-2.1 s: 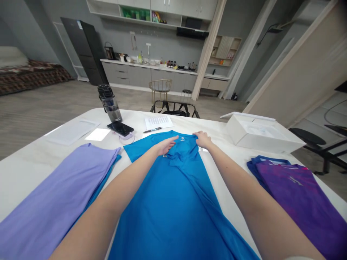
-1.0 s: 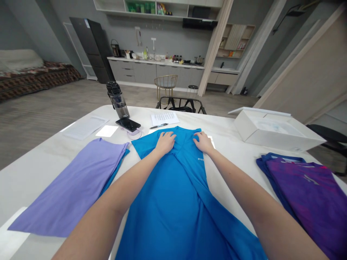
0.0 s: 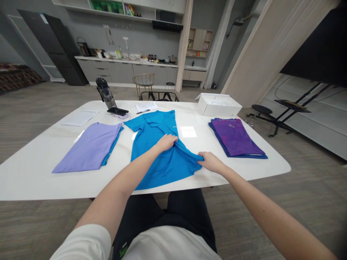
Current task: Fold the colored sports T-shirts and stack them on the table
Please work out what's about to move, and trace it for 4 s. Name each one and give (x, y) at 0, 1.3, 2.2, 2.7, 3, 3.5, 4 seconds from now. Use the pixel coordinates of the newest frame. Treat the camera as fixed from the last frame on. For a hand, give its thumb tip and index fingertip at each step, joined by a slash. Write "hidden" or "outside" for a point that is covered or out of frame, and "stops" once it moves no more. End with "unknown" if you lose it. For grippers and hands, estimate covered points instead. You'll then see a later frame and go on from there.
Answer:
bright blue T-shirt: (160, 152) (158, 146) (159, 144) (160, 150) (160, 148) (159, 144) (157, 143)
left hand: (173, 142)/(177, 142) (176, 169)/(175, 165) (168, 153)/(168, 152) (161, 125)/(160, 124) (153, 116)/(151, 115) (152, 115)/(150, 116) (136, 117)/(136, 116)
right hand: (200, 161)/(198, 161) (190, 181)/(193, 183) (181, 153)/(185, 154) (173, 125)/(173, 124) (173, 112)/(173, 109) (172, 110)/(173, 111) (146, 113)/(143, 112)

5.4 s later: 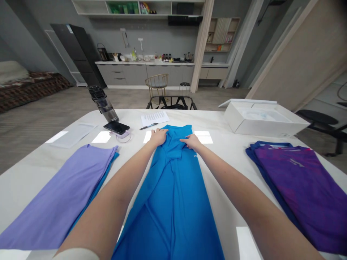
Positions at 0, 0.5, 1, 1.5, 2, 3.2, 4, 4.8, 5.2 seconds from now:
bright blue T-shirt: (173, 188) (173, 183) (180, 186) (176, 189) (180, 201) (177, 216) (178, 225) (178, 246) (181, 245)
left hand: (166, 134)/(169, 131) (164, 129)/(164, 130) (169, 128)/(167, 126) (173, 140)/(174, 136) (172, 181)/(168, 176) (141, 258)/(141, 246) outside outside outside
right hand: (179, 140)/(184, 140) (181, 132)/(182, 135) (189, 133)/(190, 134) (189, 149)/(194, 138) (176, 174)/(168, 171) (177, 208)/(176, 201) outside outside outside

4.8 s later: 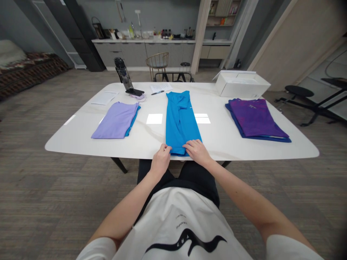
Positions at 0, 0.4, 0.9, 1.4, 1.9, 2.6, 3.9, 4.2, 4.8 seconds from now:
bright blue T-shirt: (181, 121) (182, 121) (182, 121) (183, 120) (182, 121) (182, 119) (182, 106) (181, 111) (180, 101)
left hand: (168, 152)/(171, 149) (169, 153)/(170, 152) (170, 156)/(173, 155) (170, 155)/(172, 156) (165, 151)/(174, 153) (173, 146)/(177, 147) (175, 108)/(176, 111) (175, 101)/(173, 102) (172, 83)/(171, 85)
right hand: (186, 148)/(183, 147) (183, 149)/(182, 148) (185, 154)/(182, 152) (182, 152)/(182, 151) (204, 148)/(197, 150) (202, 147)/(199, 147) (200, 112)/(197, 114) (189, 102)/(191, 106) (189, 82)/(190, 89)

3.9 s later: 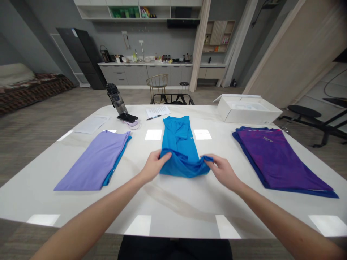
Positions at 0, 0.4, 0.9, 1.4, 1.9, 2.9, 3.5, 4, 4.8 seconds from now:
bright blue T-shirt: (181, 148) (179, 145) (178, 136) (179, 139) (179, 142) (179, 142) (178, 128) (212, 116) (306, 195)
left hand: (170, 152)/(172, 154) (172, 132)/(171, 132) (169, 110)/(168, 111) (165, 115)/(163, 112) (178, 123)/(178, 121) (171, 120)/(168, 118) (167, 105)/(170, 105) (215, 85)/(214, 86) outside
right hand: (205, 158)/(200, 158) (189, 132)/(192, 136) (189, 109)/(189, 116) (189, 114)/(189, 117) (179, 119)/(178, 118) (186, 118)/(187, 117) (192, 103)/(191, 103) (285, 83)/(273, 80) outside

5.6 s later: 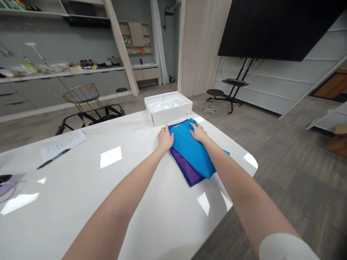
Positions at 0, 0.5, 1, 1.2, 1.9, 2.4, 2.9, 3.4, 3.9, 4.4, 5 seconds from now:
bright blue T-shirt: (194, 147) (192, 144) (192, 143) (192, 139) (191, 149) stops
lavender printed T-shirt: outside outside outside outside outside outside outside outside (54, 199) (96, 210) (104, 216)
left hand: (172, 133)/(168, 125) (190, 159)/(202, 155) (199, 164)/(204, 163) (193, 157)/(199, 154) (144, 178)/(149, 174) outside/(8, 238) outside outside outside (16, 206)/(34, 187) (63, 219)/(65, 216)
right hand: (190, 129)/(191, 122) (199, 141)/(200, 136) (226, 154)/(224, 151) (227, 151)/(224, 147) (161, 166)/(162, 166) (28, 231)/(33, 230) outside outside (50, 168)/(57, 166) (129, 153)/(133, 151) (78, 209)/(78, 200)

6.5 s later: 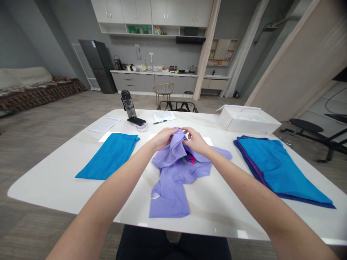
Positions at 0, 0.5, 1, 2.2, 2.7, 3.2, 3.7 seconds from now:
lavender printed T-shirt: (179, 165) (179, 164) (182, 157) (188, 155) (200, 137) (238, 119) (191, 181)
left hand: (181, 128)/(181, 133) (175, 140)/(177, 127) (167, 135)/(168, 137) (179, 148)/(186, 138) (161, 99)/(164, 108) unknown
right hand: (182, 141)/(180, 130) (189, 136)/(184, 133) (201, 116)/(203, 119) (214, 121)/(213, 129) (253, 92)/(246, 103) unknown

